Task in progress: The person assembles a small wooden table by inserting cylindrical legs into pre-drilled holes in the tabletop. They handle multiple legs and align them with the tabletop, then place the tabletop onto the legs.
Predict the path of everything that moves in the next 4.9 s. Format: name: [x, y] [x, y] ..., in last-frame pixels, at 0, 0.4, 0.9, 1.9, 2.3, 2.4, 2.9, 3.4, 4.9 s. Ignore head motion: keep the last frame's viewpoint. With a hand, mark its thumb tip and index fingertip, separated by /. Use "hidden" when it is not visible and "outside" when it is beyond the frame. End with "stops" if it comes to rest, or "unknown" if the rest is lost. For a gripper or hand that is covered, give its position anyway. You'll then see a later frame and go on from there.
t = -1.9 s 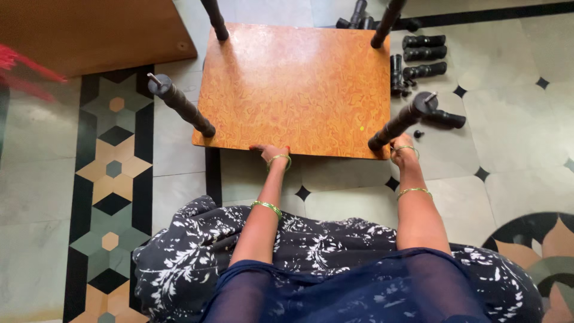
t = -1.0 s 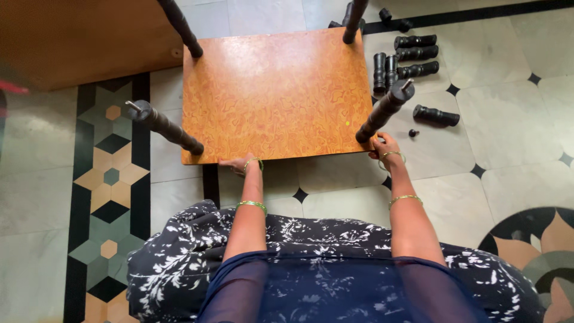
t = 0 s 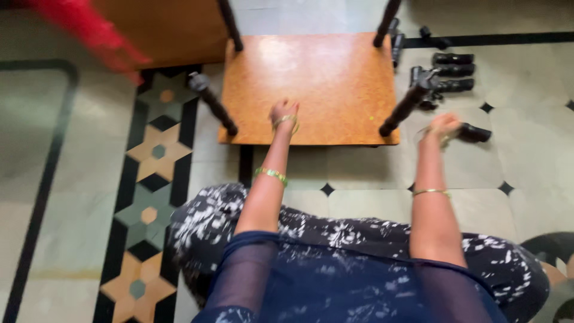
orange wooden tabletop panel with corner holes: [157, 29] [157, 29] [157, 29] [157, 29] [157, 29] [129, 6] [115, 3] [104, 3] [74, 120]
left hand: [298, 103]/[286, 100] [284, 65]/[273, 52] [235, 51]/[221, 27] outside outside outside outside [89, 13]/[101, 26] [82, 108]/[91, 109]
right hand: [452, 112]/[450, 114] [465, 27]/[478, 15] [288, 49]/[295, 31] [203, 1]/outside outside outside outside outside [144, 92]/[135, 74]

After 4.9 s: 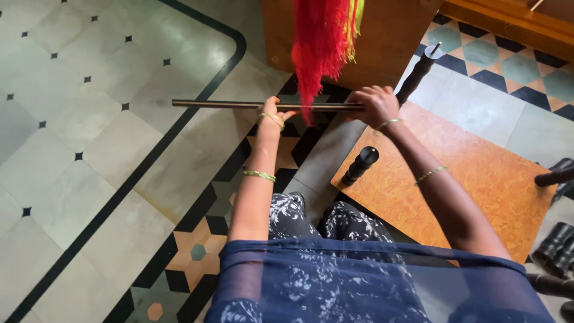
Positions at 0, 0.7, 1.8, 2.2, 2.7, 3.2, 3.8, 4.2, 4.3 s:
orange wooden tabletop panel with corner holes: [274, 105] [285, 125] [402, 110] [527, 162] outside [565, 181] [548, 169] [547, 163] [551, 161]
left hand: [277, 96]/[278, 99] [267, 125]/[270, 122] [353, 141]/[351, 139] [438, 174]/[433, 173] [488, 214]/[480, 211] [482, 213]/[481, 210] [483, 201]/[483, 200] outside outside
right hand: [348, 119]/[353, 103] [378, 123]/[372, 126] [558, 205]/[547, 194] outside outside outside outside outside outside

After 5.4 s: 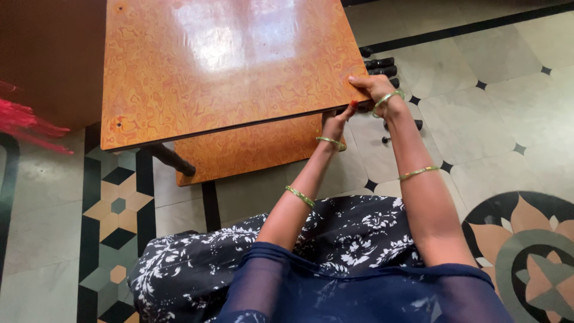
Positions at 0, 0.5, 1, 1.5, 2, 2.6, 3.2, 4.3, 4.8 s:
orange wooden tabletop panel with corner holes: [229, 54] [228, 45] [241, 51] [246, 58] [215, 35] [223, 39] [226, 41] [227, 30] [221, 40]
left hand: [356, 103]/[349, 94] [344, 115]/[332, 100] [191, 132]/[184, 129] [143, 143]/[129, 127] [111, 127]/[119, 102] [154, 121]/[134, 111] [142, 115]/[121, 118] [104, 113]/[127, 109] [102, 107]/[124, 104]
right hand: [352, 78]/[351, 85] [358, 66]/[371, 66] [250, 112]/[253, 97] [169, 149]/[154, 129] [139, 135]/[132, 132] [138, 119]/[115, 109] [138, 119]/[120, 108] [132, 140]/[127, 133] [141, 122]/[137, 131]

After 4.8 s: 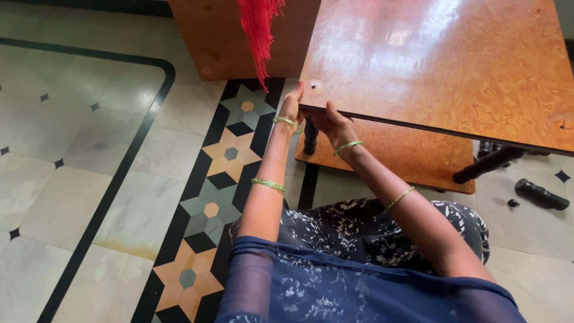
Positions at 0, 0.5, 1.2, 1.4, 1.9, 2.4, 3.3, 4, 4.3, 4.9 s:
left hand: [301, 82]/[314, 84] [310, 85]/[311, 87] [308, 88]/[310, 89] [309, 87]/[311, 88] [309, 90]/[311, 90] [311, 88]/[313, 89] [307, 82]/[315, 87] [312, 83]/[316, 92] [313, 84]/[315, 96] [309, 84]/[311, 87]
right hand: [330, 105]/[319, 110] [331, 106]/[323, 106] [323, 107]/[326, 102] [330, 103]/[326, 102] [319, 114]/[321, 103] [328, 105]/[326, 101] [319, 115]/[316, 108] [329, 106]/[320, 107] [329, 108]/[321, 108] [309, 121]/[312, 128]

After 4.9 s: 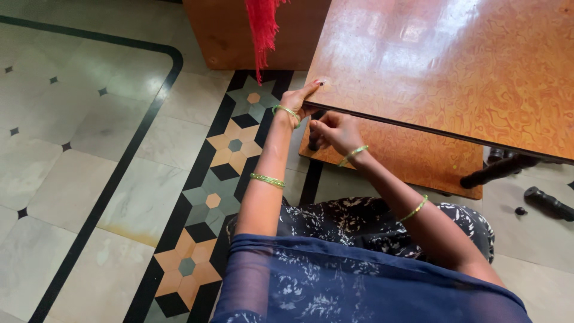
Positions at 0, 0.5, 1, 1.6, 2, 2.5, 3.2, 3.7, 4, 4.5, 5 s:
left hand: [318, 82]/[320, 85] [307, 86]/[306, 79] [328, 92]/[310, 76] [328, 92]/[312, 77] [320, 98]/[304, 80] [312, 100]/[321, 93] [316, 83]/[325, 101] [301, 85]/[317, 85] [309, 105]/[302, 79] [324, 94]/[309, 79] [327, 98]/[309, 80]
right hand: [316, 121]/[320, 127] [337, 97]/[338, 87] [335, 101]/[331, 87] [329, 95]/[326, 85] [327, 96]/[326, 87] [325, 99]/[324, 89] [328, 102]/[325, 91] [324, 102]/[321, 92] [332, 112]/[319, 88] [331, 102]/[325, 88] [325, 97]/[325, 91]

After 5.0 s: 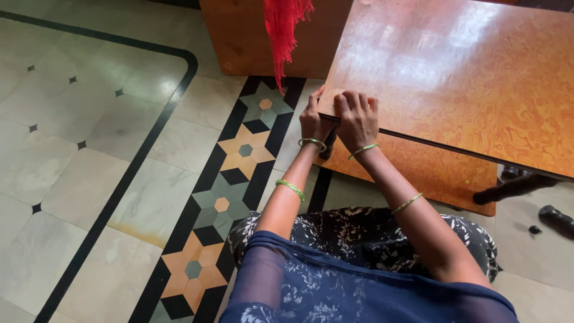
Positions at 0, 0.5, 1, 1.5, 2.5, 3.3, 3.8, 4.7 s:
left hand: [339, 104]/[321, 86] [324, 103]/[316, 83] [331, 90]/[332, 95] [332, 92]/[334, 93] [330, 94]/[332, 98] [324, 88]/[336, 92] [328, 90]/[332, 95] [325, 93]/[332, 100]
right hand: [338, 104]/[338, 98] [334, 109]/[336, 94] [338, 113]/[339, 108] [341, 114]/[339, 108] [341, 118]/[337, 105] [336, 111]/[336, 103] stops

